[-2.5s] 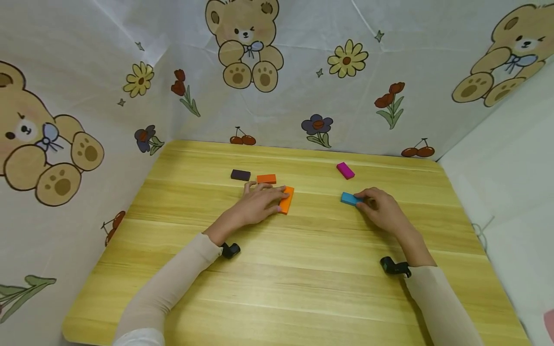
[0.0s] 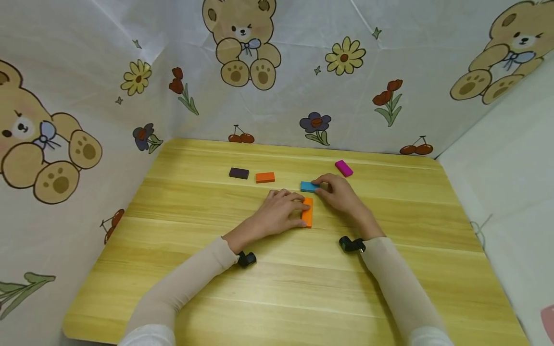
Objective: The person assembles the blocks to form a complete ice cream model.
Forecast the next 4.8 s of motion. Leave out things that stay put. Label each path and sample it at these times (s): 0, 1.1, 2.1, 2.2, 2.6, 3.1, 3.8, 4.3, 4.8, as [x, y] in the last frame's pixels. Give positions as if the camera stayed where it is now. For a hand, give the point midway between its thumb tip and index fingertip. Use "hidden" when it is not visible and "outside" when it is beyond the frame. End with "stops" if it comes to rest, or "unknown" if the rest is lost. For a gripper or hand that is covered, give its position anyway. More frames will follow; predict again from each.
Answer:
left hand: [312, 217] [307, 186] [308, 189] [308, 190] [308, 193] [308, 194] [312, 202] stops
right hand: [318, 187] [317, 187] [316, 191] [316, 192] [317, 194] [316, 197] [318, 194] [353, 170] [352, 170]

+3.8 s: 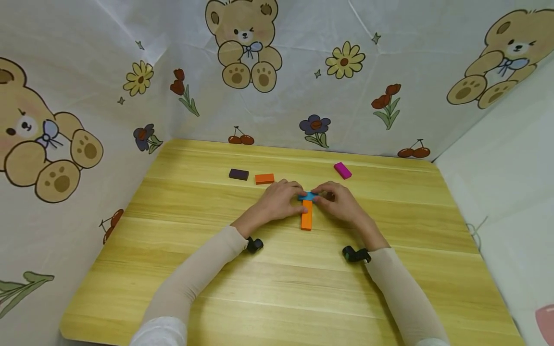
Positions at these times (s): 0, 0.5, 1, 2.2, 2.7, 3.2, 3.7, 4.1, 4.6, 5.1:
magenta block: [343, 170] [342, 170] [342, 170] [326, 173] [320, 175] [316, 178] [313, 180] [310, 183] [309, 186] [309, 189]
right hand: [318, 195] [352, 172] [351, 172] [337, 172] [331, 175] [327, 176] [323, 179] [321, 181] [318, 184] [318, 187]

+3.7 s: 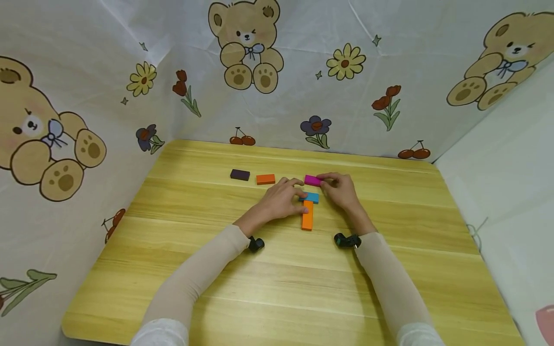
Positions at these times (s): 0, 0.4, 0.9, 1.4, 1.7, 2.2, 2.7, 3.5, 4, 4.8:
left hand: [312, 204] [312, 204] [312, 204] [312, 204] [312, 204] [312, 204] [312, 204] [280, 180] [265, 179] [268, 178]
right hand: [323, 180] [321, 182] [319, 185] [319, 187] [319, 188] [315, 198] [313, 203] stops

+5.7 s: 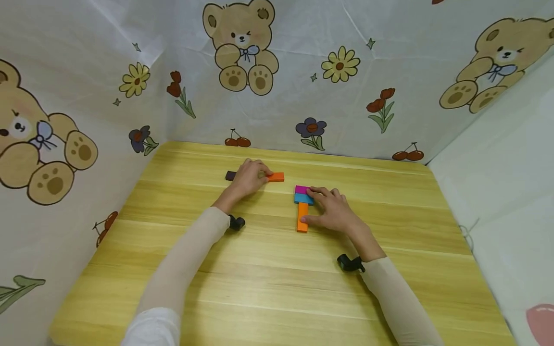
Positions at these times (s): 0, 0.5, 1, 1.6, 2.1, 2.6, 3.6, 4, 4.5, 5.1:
short orange block: [275, 177] [283, 176] [291, 175] [300, 175] [305, 176] [306, 176] [306, 182] stops
left hand: [274, 177] [282, 175] [290, 174] [299, 174] [304, 175] [304, 175] [304, 182] [302, 182] [301, 184] [278, 183]

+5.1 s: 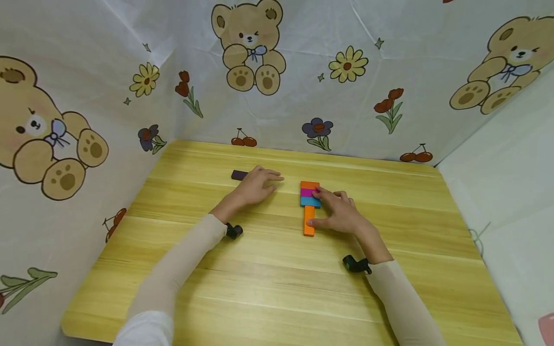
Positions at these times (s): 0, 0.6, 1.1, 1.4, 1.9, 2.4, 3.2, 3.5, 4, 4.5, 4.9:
dark purple block: [240, 175] [242, 176] [242, 176] [245, 177] [249, 176] [254, 176] [263, 175] [267, 175] [275, 175] [283, 175] [288, 174]
left hand: [283, 183] [241, 171] [239, 173] [242, 173] [247, 172] [252, 172] [262, 172] [266, 172] [274, 172] [281, 172] [287, 172]

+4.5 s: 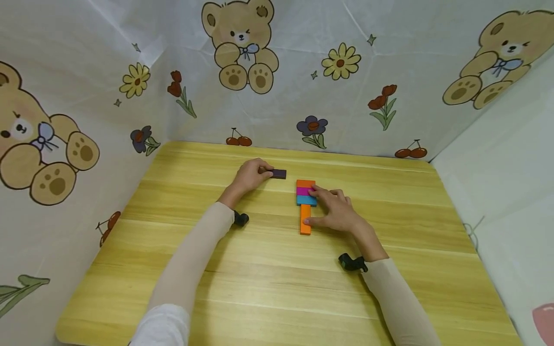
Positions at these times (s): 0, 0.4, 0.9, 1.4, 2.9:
dark purple block: [278, 174] [283, 173] [290, 173] [299, 173] [306, 175]
left hand: [276, 172] [283, 171] [290, 171] [298, 171] [305, 173]

